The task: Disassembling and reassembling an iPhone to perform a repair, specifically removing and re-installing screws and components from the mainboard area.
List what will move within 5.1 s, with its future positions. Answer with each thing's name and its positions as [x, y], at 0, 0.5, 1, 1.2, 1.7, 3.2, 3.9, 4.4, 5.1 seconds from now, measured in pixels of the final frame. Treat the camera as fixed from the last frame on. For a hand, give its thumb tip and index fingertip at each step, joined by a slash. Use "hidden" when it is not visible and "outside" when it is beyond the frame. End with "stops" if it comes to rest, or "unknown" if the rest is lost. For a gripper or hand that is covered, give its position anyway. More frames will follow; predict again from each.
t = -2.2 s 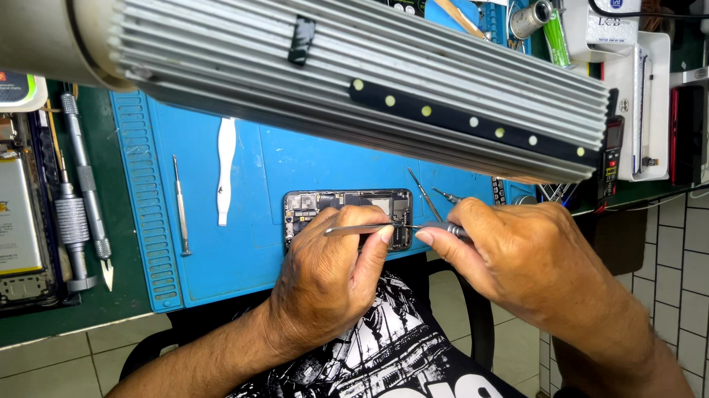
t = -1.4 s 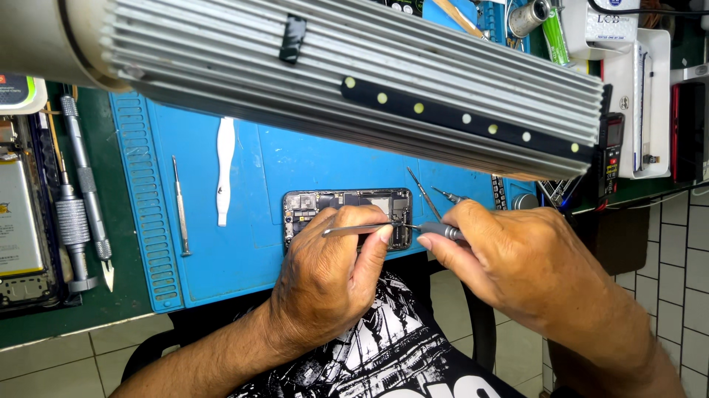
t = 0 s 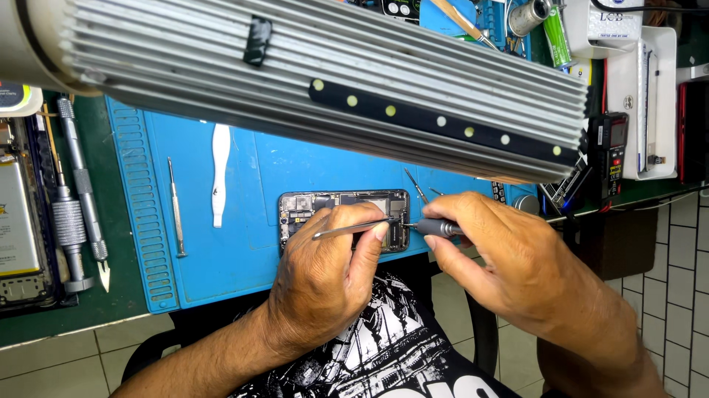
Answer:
smooth silver precision screwdriver: [441, 228] [552, 184] [526, 159] [522, 157] [527, 159] [461, 231] stops
right hand: [433, 241]/[431, 217] [527, 179]/[565, 160] [514, 153]/[534, 148] [511, 150]/[532, 143] [512, 150]/[533, 145] [451, 223]/[458, 223] stops

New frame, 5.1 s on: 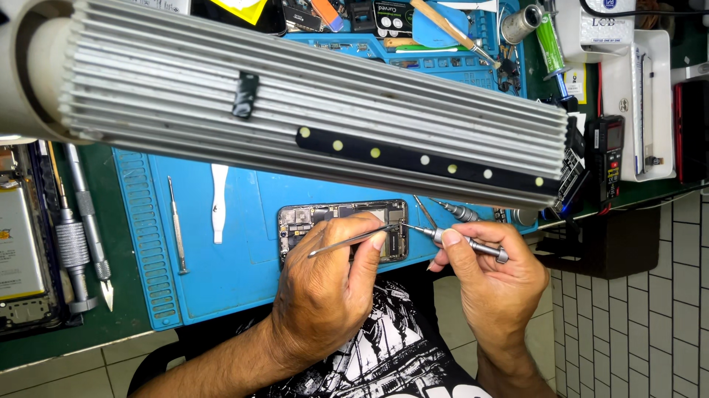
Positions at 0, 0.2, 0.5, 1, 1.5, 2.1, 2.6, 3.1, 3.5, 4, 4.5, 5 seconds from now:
smooth silver precision screwdriver: [460, 241] [460, 242] [462, 240] [457, 240] [435, 234] [439, 229] stops
right hand: [450, 234]/[458, 230] [448, 233]/[459, 232] [445, 231]/[457, 232] [433, 234]/[450, 226] [422, 241]/[427, 231] [411, 242]/[430, 220] [421, 245]/[422, 197] [422, 240]/[427, 194] [419, 234]/[422, 193] [417, 241]/[423, 189] [428, 243]/[429, 205] [433, 243]/[430, 197]

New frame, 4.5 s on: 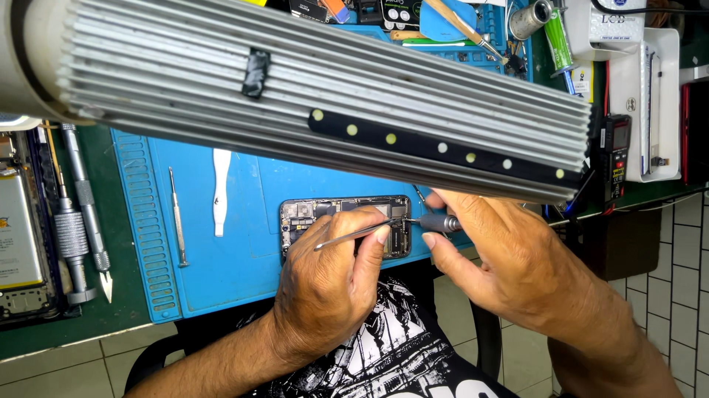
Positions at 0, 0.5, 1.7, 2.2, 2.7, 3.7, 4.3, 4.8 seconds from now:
metal tweezers: [353, 234] [354, 235] [353, 232] [351, 233] [350, 233] [336, 240] [356, 230] [356, 230]
smooth silver precision screwdriver: [441, 223] [442, 223] [488, 215] [479, 216] [488, 220] [549, 195] hidden hidden
ribbed gray precision screwdriver: [481, 217] [481, 217] [481, 217] [481, 217] [481, 217] [481, 217] [481, 217] [466, 218]
left hand: [379, 232]/[382, 218] [382, 233]/[382, 220] [387, 219]/[387, 209] [386, 219]/[388, 209] [382, 220]/[384, 210] [373, 226]/[377, 223] [386, 222]/[390, 207] [386, 222]/[387, 205]
right hand: [430, 241]/[431, 202] [435, 240]/[433, 193] [451, 219]/[477, 176] [446, 218]/[470, 181] [448, 218]/[473, 195] [536, 195]/[555, 185] [402, 169]/[409, 171] [464, 221]/[475, 210]

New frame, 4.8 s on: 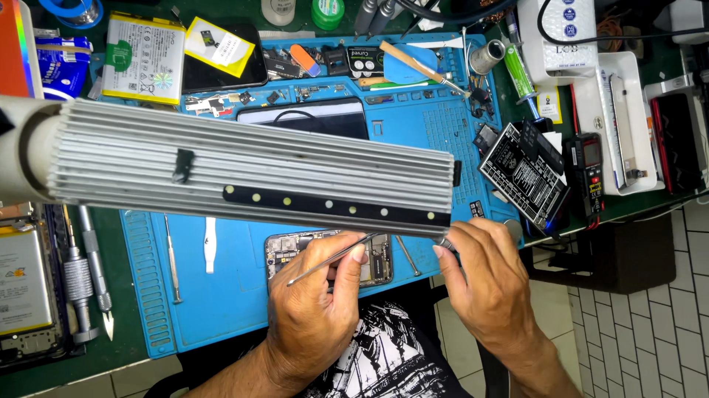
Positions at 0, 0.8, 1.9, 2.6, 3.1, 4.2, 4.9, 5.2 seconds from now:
ribbed gray precision screwdriver: [445, 241] [499, 206] [494, 189] [488, 237] [437, 239] [433, 244] [395, 236] [392, 233]
right hand: [438, 244]/[446, 234] [479, 201]/[508, 195] [478, 177]/[494, 167] [467, 214]/[461, 220] [438, 227]/[442, 229] [428, 230]/[438, 236] [393, 239]/[401, 218] [384, 245]/[432, 257]

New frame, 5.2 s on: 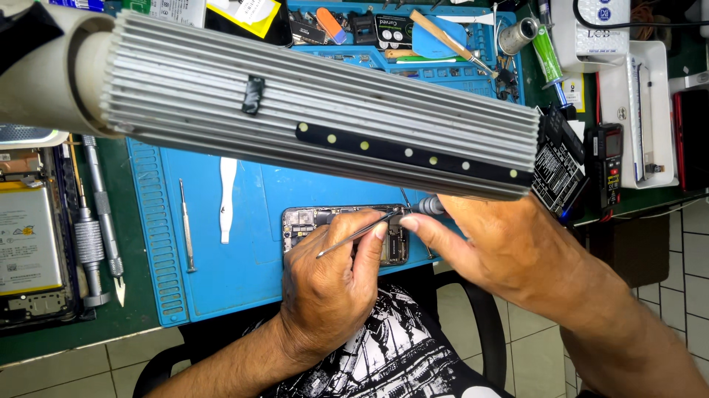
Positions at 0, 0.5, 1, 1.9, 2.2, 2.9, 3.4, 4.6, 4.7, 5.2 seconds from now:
ribbed gray precision screwdriver: [432, 206] hidden hidden hidden hidden [466, 261] [440, 271] [444, 268] [443, 268] [450, 269]
right hand: [408, 223]/[458, 237] [426, 216]/[476, 244] [414, 208]/[450, 203] [419, 230]/[412, 196] [412, 229]/[415, 204] [444, 268]/[450, 228] [428, 272]/[428, 248] [424, 275]/[420, 238] [423, 273]/[421, 238] [419, 286]/[399, 242]

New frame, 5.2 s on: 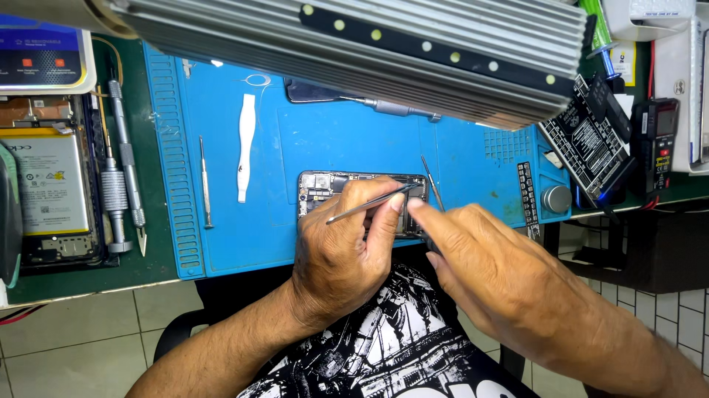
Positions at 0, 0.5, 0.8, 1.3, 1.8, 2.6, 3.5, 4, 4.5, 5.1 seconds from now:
metal tweezers: [369, 205] [371, 204] [367, 206] [361, 206] [355, 206] [362, 210] stops
ribbed gray precision screwdriver: [469, 238] [477, 239] [519, 211] [485, 187] [483, 194] [503, 194] [552, 127] [546, 128] [520, 183] [512, 196]
right hand: [434, 255]/[415, 205] [453, 251]/[463, 208] [498, 208]/[513, 197] [473, 190]/[490, 180] [467, 197]/[488, 175] [487, 193]/[507, 177] [535, 117]/[559, 114] [530, 120]/[553, 118] [505, 174]/[521, 175] [491, 186]/[511, 186]

